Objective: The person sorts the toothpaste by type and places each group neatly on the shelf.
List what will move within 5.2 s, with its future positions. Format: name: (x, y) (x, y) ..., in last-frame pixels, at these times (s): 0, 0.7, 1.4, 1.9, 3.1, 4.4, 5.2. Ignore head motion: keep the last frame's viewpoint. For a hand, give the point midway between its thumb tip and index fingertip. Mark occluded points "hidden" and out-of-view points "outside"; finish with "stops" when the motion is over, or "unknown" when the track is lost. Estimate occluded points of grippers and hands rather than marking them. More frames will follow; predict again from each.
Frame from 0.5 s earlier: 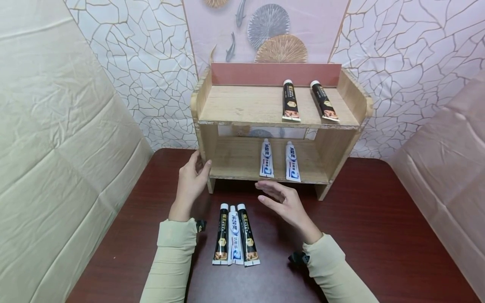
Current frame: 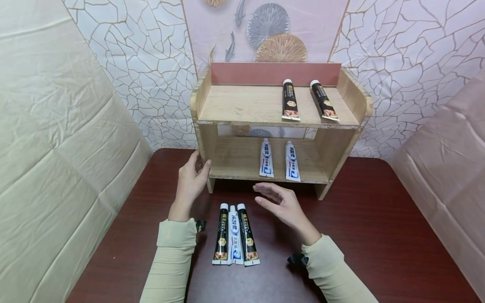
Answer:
black toothpaste tube: (247, 236) (247, 236) (247, 236) (247, 236) (247, 236) (250, 232) (252, 220)
right hand: (261, 192) (256, 200) (252, 209) (252, 218) (251, 227) (255, 230) (257, 219)

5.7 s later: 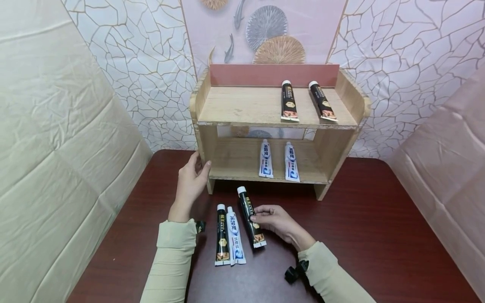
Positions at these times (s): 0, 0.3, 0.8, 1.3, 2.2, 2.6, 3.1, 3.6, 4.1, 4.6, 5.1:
black toothpaste tube: (251, 218) (250, 217) (250, 213) (251, 201) (249, 191) (249, 191) (251, 189) (250, 184) (249, 177) (248, 170) (248, 156)
right hand: (256, 216) (256, 216) (256, 212) (257, 201) (257, 193) (257, 193) (257, 190) (258, 186) (257, 179) (256, 172) (256, 159)

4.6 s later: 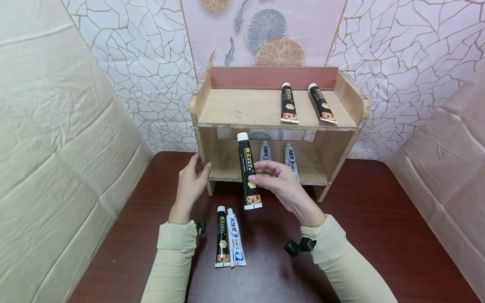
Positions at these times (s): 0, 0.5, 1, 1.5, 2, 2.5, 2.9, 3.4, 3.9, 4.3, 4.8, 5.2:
black toothpaste tube: (248, 171) (248, 157) (246, 137) (246, 127) (248, 104) (253, 89) (253, 91) (251, 102) stops
right hand: (256, 173) (255, 160) (254, 141) (253, 130) (255, 108) (257, 92) (257, 93) (257, 98) (259, 98) (258, 98) stops

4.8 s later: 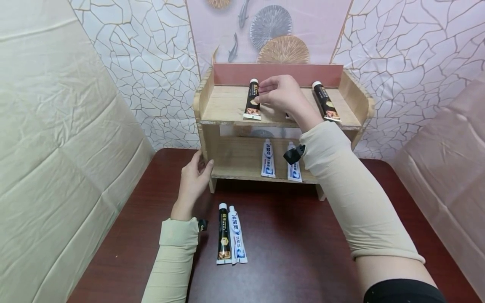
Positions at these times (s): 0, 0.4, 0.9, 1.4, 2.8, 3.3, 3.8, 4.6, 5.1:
right hand: (262, 95) (261, 92) (262, 93) (261, 95) (257, 129) (257, 151) (255, 172) (251, 187) (244, 196)

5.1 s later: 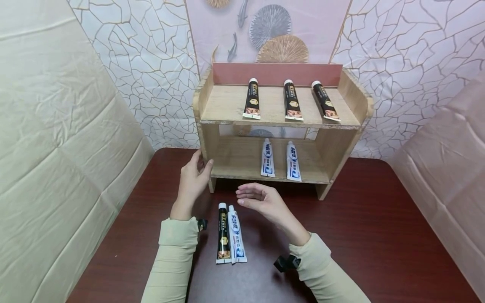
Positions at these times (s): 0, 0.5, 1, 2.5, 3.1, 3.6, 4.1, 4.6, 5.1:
right hand: (243, 195) (239, 202) (237, 205) (241, 219) (242, 230) (243, 231) (245, 231) stops

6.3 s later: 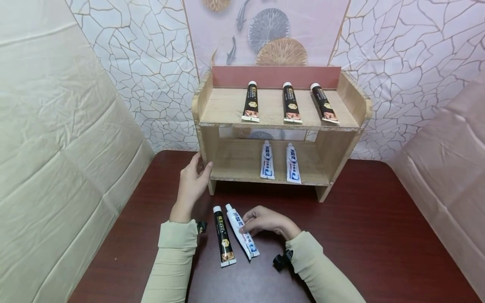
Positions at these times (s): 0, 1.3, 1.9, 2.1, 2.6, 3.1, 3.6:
white and blue toothpaste tube: (242, 232) (239, 227) (238, 220) (237, 218) (237, 212) (237, 207) (238, 201)
right hand: (248, 230) (244, 224) (243, 217) (243, 215) (243, 210) (243, 206) (244, 200)

